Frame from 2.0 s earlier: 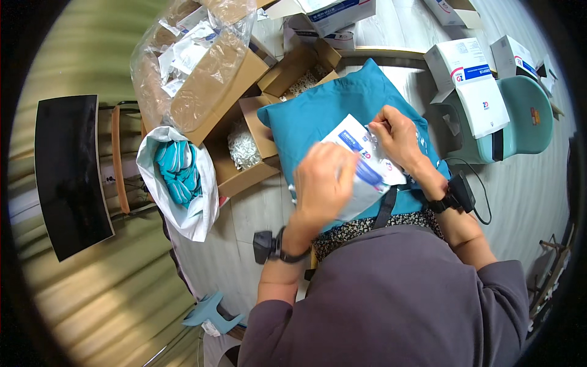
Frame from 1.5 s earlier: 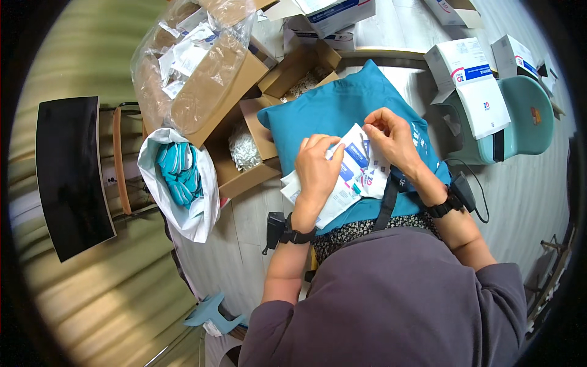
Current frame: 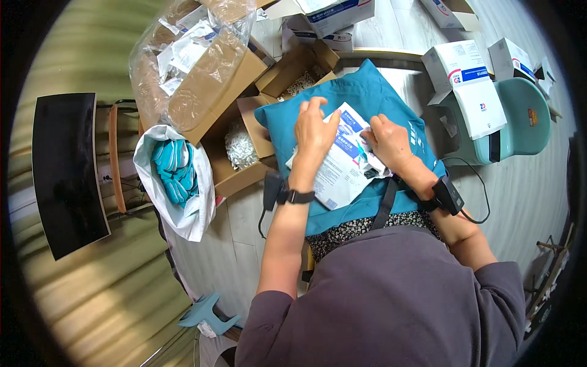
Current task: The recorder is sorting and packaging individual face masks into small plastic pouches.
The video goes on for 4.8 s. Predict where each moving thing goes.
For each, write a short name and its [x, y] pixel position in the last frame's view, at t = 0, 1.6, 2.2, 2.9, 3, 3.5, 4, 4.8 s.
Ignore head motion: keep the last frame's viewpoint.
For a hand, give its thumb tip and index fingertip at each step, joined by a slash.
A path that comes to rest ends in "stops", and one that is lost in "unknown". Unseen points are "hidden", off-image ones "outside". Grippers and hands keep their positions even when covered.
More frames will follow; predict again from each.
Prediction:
bunch of white printed mask pouches: [339, 161] [354, 179] [369, 166] [337, 164] [338, 163] [324, 169] [346, 136] [409, 105]
left hand: [335, 109]/[323, 102] [317, 152]/[323, 159] [346, 187]/[344, 156] [319, 153]/[332, 156] [319, 152]/[332, 156] [313, 157]/[323, 162] [270, 130]/[308, 114] [342, 147]/[343, 144]
right hand: [365, 133]/[375, 129] [385, 105]/[390, 113] [396, 99]/[395, 108] [349, 191]/[329, 168] [349, 189]/[331, 169] [348, 180]/[328, 170] [400, 133]/[391, 123] [453, 102]/[447, 90]

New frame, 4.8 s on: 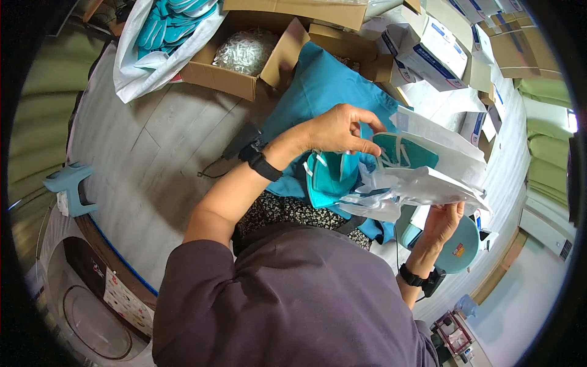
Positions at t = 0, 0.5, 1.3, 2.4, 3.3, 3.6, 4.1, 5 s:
bunch of white printed mask pouches: [427, 170] [463, 195] [373, 8] hidden hidden hidden hidden hidden
teal folded face mask with white straps: [405, 154] [352, 153] [344, 147] [349, 155] [447, 169] [476, 180] [471, 174] [475, 173]
left hand: [383, 151]/[375, 147] [342, 147]/[354, 121] [355, 16]/[350, 16] [339, 161]/[346, 140] [362, 120]/[356, 123] [362, 113]/[358, 105] [444, 167]/[455, 142] [408, 160]/[402, 150]
right hand: [455, 198]/[458, 189] [456, 205]/[454, 199] [390, 145]/[382, 143] [374, 161]/[376, 155] [460, 170]/[459, 164] [488, 183]/[492, 178] [482, 172]/[488, 168] [487, 171]/[490, 166]

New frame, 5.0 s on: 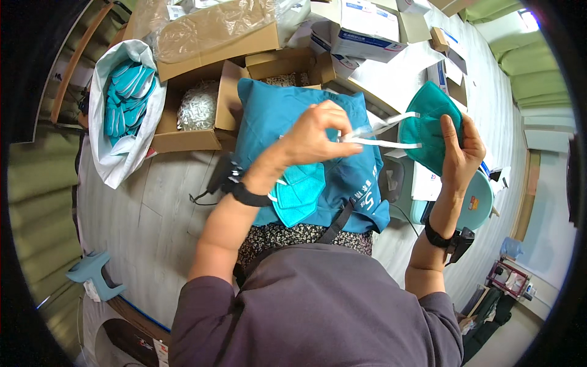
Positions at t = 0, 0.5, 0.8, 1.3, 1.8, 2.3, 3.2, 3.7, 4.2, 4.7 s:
teal folded face mask with white straps: [429, 128] [385, 124] [281, 106] [212, 115] [251, 109] [267, 118] [299, 121] [300, 125] [315, 141] [324, 156]
teal folded face mask with white straps: [304, 176] [304, 176] [304, 176] [294, 145] [316, 128] [344, 117] [348, 152] [343, 136] [349, 151] [362, 150]
left hand: [356, 149]/[346, 142] [277, 89]/[329, 92] [213, 76]/[238, 69] [272, 124]/[276, 112] [325, 135]/[324, 128] [327, 153]/[324, 166] [331, 128]/[344, 154] [340, 154]/[342, 166] [347, 174]/[343, 185] [357, 184]/[348, 206]
right hand: [446, 117]/[449, 111] [396, 113]/[390, 111] [349, 121]/[341, 140] [326, 136]/[335, 135] [376, 102]/[380, 102] [396, 96]/[396, 97] [359, 145]/[356, 125] [355, 153]/[345, 137] [348, 178]/[353, 179] [405, 140]/[392, 162]

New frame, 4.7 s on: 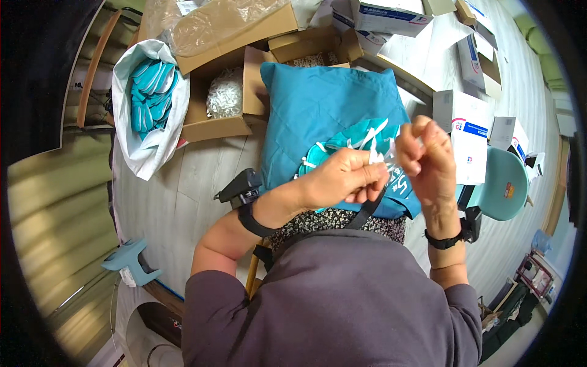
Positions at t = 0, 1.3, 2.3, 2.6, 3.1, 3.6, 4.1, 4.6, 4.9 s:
teal folded face mask with white straps: [349, 139] [335, 138] [338, 137] [339, 137] [334, 136] [329, 135] [348, 136] [368, 137] [364, 165]
teal folded face mask with white straps: [378, 134] [377, 147] [382, 138] [386, 138] [385, 137] [385, 140] [387, 142] [392, 148] [401, 180]
left hand: [385, 168]/[377, 192] [373, 148]/[390, 167] [381, 168]/[379, 181] [380, 169]/[378, 185] [381, 180]/[384, 182] [380, 168]/[377, 177] [377, 171]/[375, 178] [389, 169]/[374, 191] [364, 186]/[350, 214]
right hand: [435, 121]/[422, 144] [412, 140]/[408, 125] [394, 151]/[394, 161] [405, 139]/[398, 149] [400, 149]/[392, 157] [396, 158]/[387, 164] [386, 170]/[388, 168] [390, 166]/[411, 180] [436, 161]/[458, 180]

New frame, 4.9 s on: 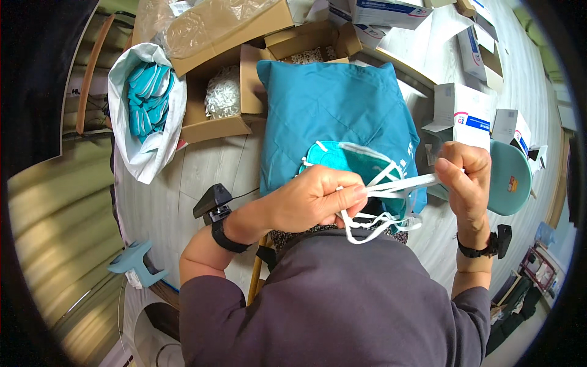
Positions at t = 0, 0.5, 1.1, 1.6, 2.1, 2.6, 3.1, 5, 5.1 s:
teal folded face mask with white straps: [365, 167] [349, 189] [367, 204] [365, 196] [368, 130] [360, 141] [376, 120] hidden hidden
teal folded face mask with white straps: [402, 193] [415, 176] [384, 184] [382, 176] [393, 179] [402, 178] [401, 172] hidden hidden
teal folded face mask with white straps: [326, 161] [326, 161] [326, 161] [326, 161] [326, 161] [326, 161] [316, 190] [348, 136] [350, 137]
small white strap clips: hidden hidden [345, 160] [340, 152] [329, 136] [312, 63] hidden hidden hidden
left hand: [365, 190]/[351, 218] [313, 202]/[298, 227] [351, 136]/[372, 147] [347, 130]/[369, 137] [332, 120]/[349, 126] [308, 43]/[306, 54] [332, 181]/[333, 147] [347, 124]/[338, 117] [351, 125]/[339, 118]
right hand: [439, 162]/[462, 181] [490, 151]/[498, 174] [384, 143]/[375, 132] [384, 151]/[383, 146] [430, 170]/[427, 162] [413, 152]/[413, 151] [432, 132]/[427, 127] [400, 115]/[394, 112] [402, 113]/[394, 112]

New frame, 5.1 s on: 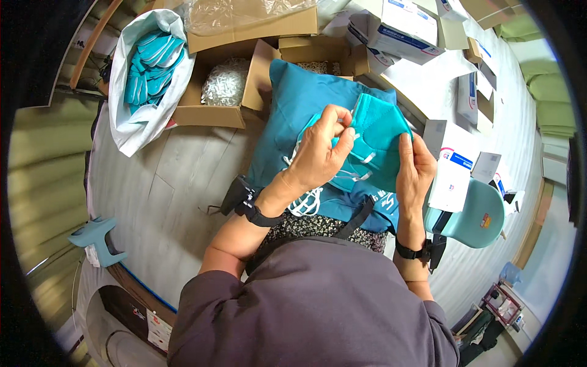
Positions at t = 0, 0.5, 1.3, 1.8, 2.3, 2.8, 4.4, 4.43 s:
teal folded face mask with white straps: [380, 139] [422, 132] [430, 166] [386, 199] [396, 238] [400, 240] [403, 150] [404, 150]
teal folded face mask with white straps: [367, 163] [411, 148] [297, 108] [374, 157] [365, 192] [356, 207] [369, 153] [369, 153]
left hand: [358, 136]/[349, 128] [358, 165]/[350, 174] [368, 121]/[363, 143] [374, 179]/[361, 189] [314, 205]/[293, 218] [276, 179]/[257, 195] [377, 185]/[374, 182] [379, 186]/[377, 183]
right hand: [405, 135]/[397, 133] [442, 129]/[432, 126] [394, 167]/[410, 127] [372, 191]/[379, 198] [395, 240]/[420, 242] [412, 248]/[433, 250] [415, 139]/[414, 122] [415, 138]/[415, 121]

